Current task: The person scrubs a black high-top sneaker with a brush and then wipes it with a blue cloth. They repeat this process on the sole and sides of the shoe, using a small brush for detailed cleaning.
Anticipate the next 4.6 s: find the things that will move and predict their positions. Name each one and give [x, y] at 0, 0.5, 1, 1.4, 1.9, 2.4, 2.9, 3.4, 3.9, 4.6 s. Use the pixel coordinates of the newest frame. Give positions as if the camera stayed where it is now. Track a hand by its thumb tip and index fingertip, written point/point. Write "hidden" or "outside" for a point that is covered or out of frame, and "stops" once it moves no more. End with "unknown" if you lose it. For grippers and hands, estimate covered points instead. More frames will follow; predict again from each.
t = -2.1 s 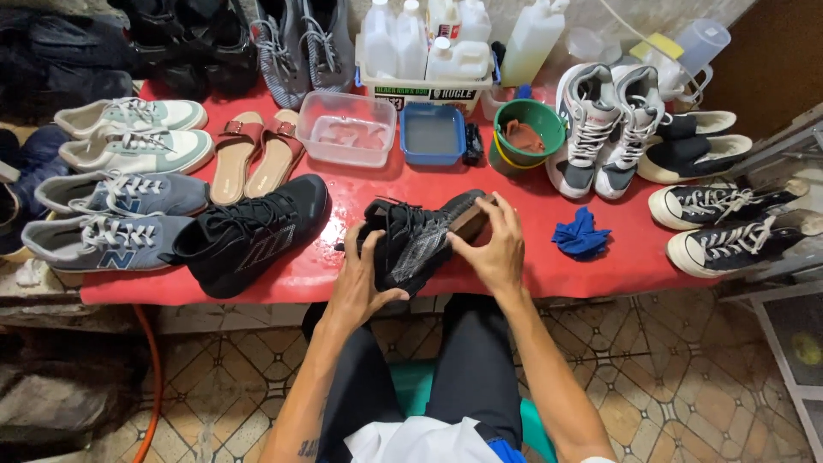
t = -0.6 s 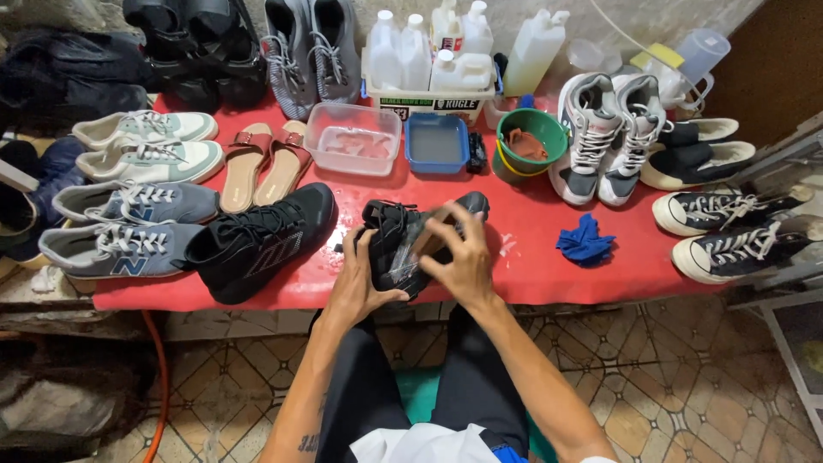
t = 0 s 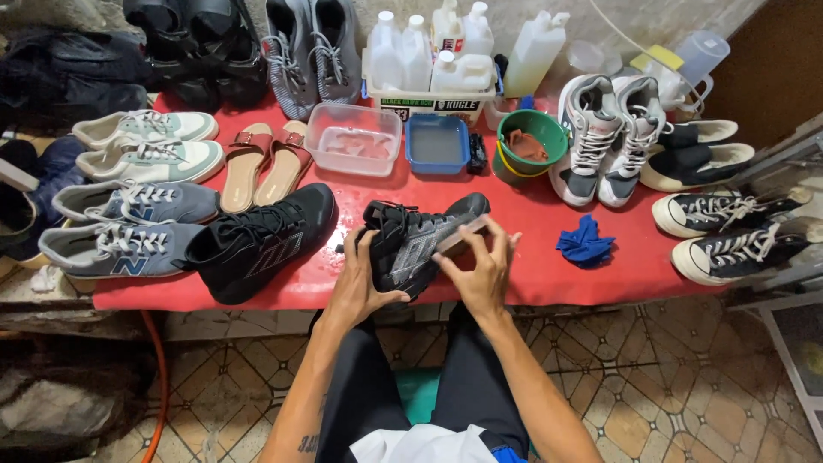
small wooden scrub brush: [462, 235] [440, 262] [439, 261] [455, 251] [434, 258] [468, 229] [449, 243] [418, 264] [414, 260] [449, 253]
right hand: [437, 257]/[460, 232] [423, 289]/[438, 263] [424, 287]/[433, 263] [435, 270]/[448, 245] [415, 289]/[422, 252] [446, 247]/[471, 222] [429, 261]/[444, 235] [406, 296]/[402, 265] [398, 283]/[401, 254] [424, 278]/[431, 254]

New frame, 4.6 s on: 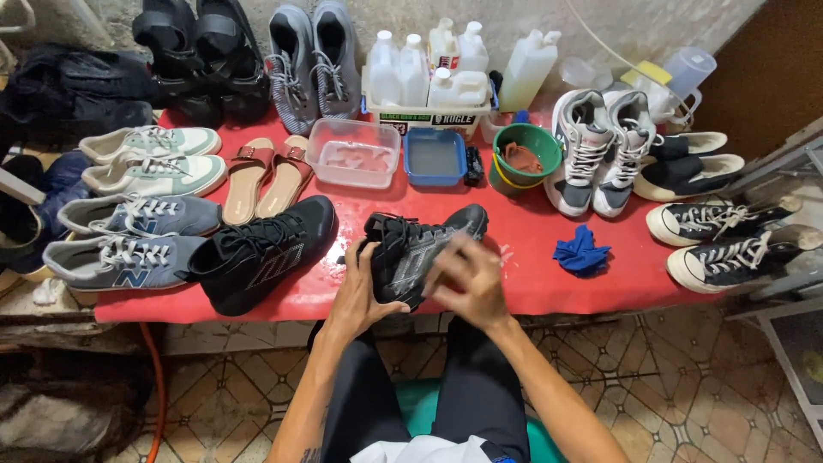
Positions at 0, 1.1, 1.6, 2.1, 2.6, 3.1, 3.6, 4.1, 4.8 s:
small wooden scrub brush: [446, 262] [441, 261] [438, 263] [539, 234] stops
blue cloth: [581, 252] [581, 252] [581, 252] [581, 252] [584, 246] [556, 236] [476, 224] [436, 286] [426, 284]
right hand: [423, 287]/[429, 263] [423, 286]/[429, 255] [418, 282]/[433, 254] [518, 238]/[553, 230] [557, 258]/[579, 243] [557, 243]/[561, 243] [484, 253]/[470, 214] [442, 307]/[427, 281] [417, 300]/[412, 279]

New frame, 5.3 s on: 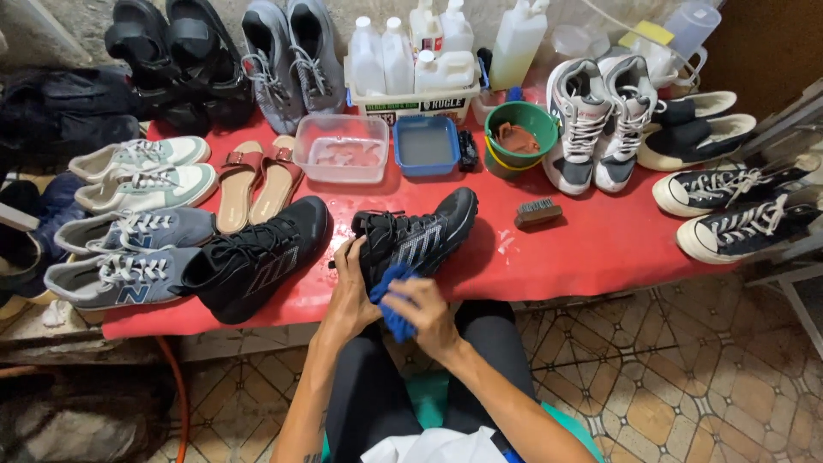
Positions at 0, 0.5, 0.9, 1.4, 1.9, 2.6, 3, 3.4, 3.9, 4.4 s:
blue cloth: [395, 300] [405, 266] [414, 250] [398, 280] [427, 261] [439, 235] [443, 230] [433, 279] [442, 230] [422, 280]
left hand: [401, 308]/[368, 238] [405, 316]/[366, 237] [406, 314]/[363, 238] [404, 315]/[365, 240] [408, 317]/[366, 242] [414, 318]/[373, 243] [416, 316]/[380, 244] [415, 316]/[375, 244] [416, 317]/[376, 245] [405, 311]/[358, 240]
right hand: [394, 305]/[385, 299] [414, 269]/[399, 257] [425, 262]/[408, 252] [397, 291]/[389, 277] [429, 272]/[429, 262] [455, 237]/[443, 224] [462, 245]/[448, 215] [453, 297]/[430, 268] [450, 253]/[437, 215] [430, 294]/[431, 273]

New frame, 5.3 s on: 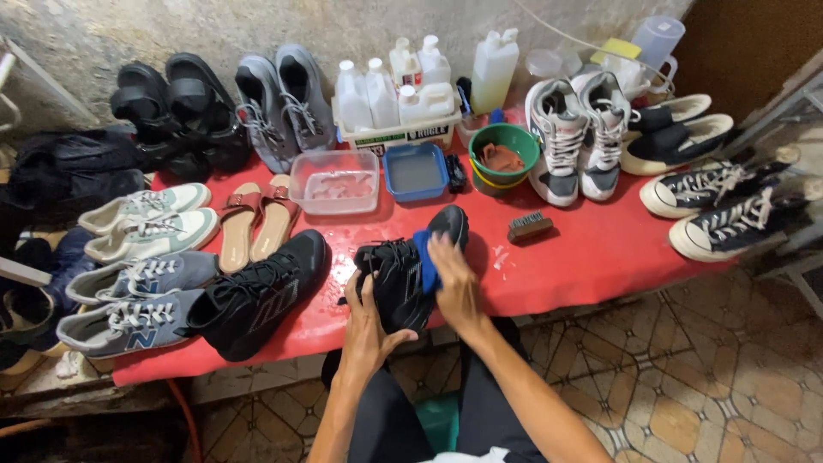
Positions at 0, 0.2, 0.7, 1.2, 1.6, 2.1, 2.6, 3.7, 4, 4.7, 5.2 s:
blue cloth: [426, 260] [419, 259] [462, 255] [411, 309] [442, 239] [417, 279] [432, 253] [427, 285] [442, 250] [462, 304] [600, 237]
left hand: [419, 335]/[376, 269] [420, 337]/[377, 272] [418, 339]/[376, 273] [406, 324]/[363, 272] [414, 337]/[362, 269] [415, 332]/[364, 268] [417, 334]/[366, 271] [424, 333]/[374, 275] [421, 332]/[372, 275] stops
right hand: [445, 270]/[425, 244] [431, 273]/[413, 241] [462, 265]/[459, 250] [400, 323]/[382, 300] [444, 253]/[439, 226] [415, 290]/[399, 272] [432, 257]/[425, 245] [427, 289]/[423, 275] [442, 245]/[441, 229] [470, 288]/[484, 274] [589, 215]/[627, 206]

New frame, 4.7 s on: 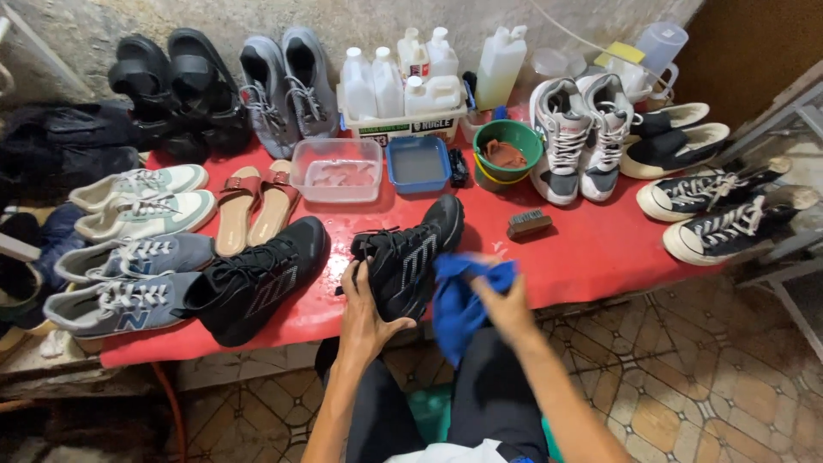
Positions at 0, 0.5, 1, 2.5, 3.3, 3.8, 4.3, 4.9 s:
black high-top sneaker: [405, 257] [407, 261] [403, 264] [408, 261] [407, 260] [409, 274] [398, 269] [405, 265]
small wooden scrub brush: [530, 225] [530, 225] [530, 225] [524, 229] [507, 226] [502, 272] [481, 305] [384, 138]
blue cloth: [463, 298] [598, 237] [580, 234] stops
left hand: [414, 325]/[368, 257] [416, 328]/[367, 260] [366, 288]/[356, 267] [375, 272]/[357, 270] [372, 259]/[354, 242] [365, 269]/[357, 251] [374, 282]/[360, 261] [382, 285]/[367, 263]
right hand: [470, 283]/[484, 270] [588, 216]/[625, 209] [441, 311]/[441, 291] [529, 221]/[562, 217] [501, 228]/[523, 214] [506, 263]/[519, 254] [482, 299]/[491, 291] [381, 155]/[395, 124]

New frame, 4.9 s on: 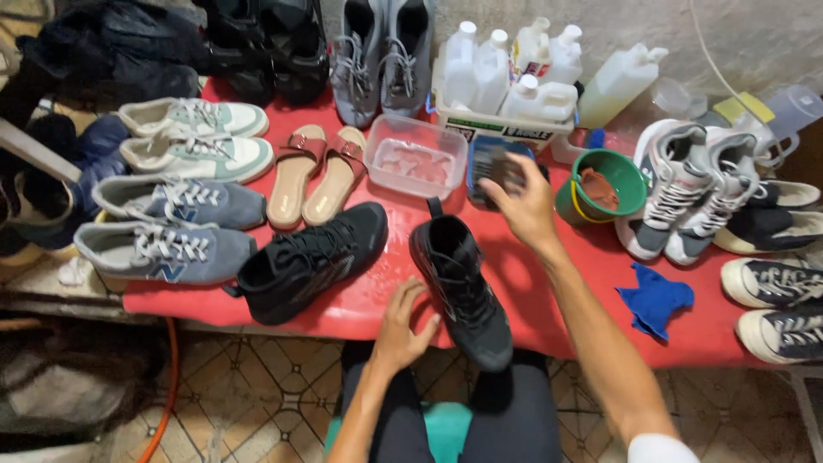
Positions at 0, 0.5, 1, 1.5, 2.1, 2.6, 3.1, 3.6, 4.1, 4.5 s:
black high-top sneaker: [460, 291] [460, 291] [460, 291] [460, 291] [446, 302] [445, 287] [440, 269] stops
small wooden scrub brush: [496, 168] [409, 159] [429, 152] [447, 164] [497, 335] [479, 356] [478, 332] [492, 311] [487, 309] [463, 327]
left hand: [438, 318]/[428, 290] [422, 307]/[412, 282] [427, 317]/[419, 290] [431, 327]/[424, 299] [465, 321]/[426, 246] [465, 292]/[437, 257] [449, 258]/[424, 243] [454, 271]/[426, 244] stops
right hand: [481, 183]/[506, 153] [410, 170]/[409, 148] [422, 165]/[435, 145] [440, 178]/[453, 149] [501, 345]/[494, 314] [448, 365]/[465, 339] [446, 337]/[473, 306] [462, 315]/[487, 290] [461, 315]/[484, 291] [440, 344]/[450, 308]

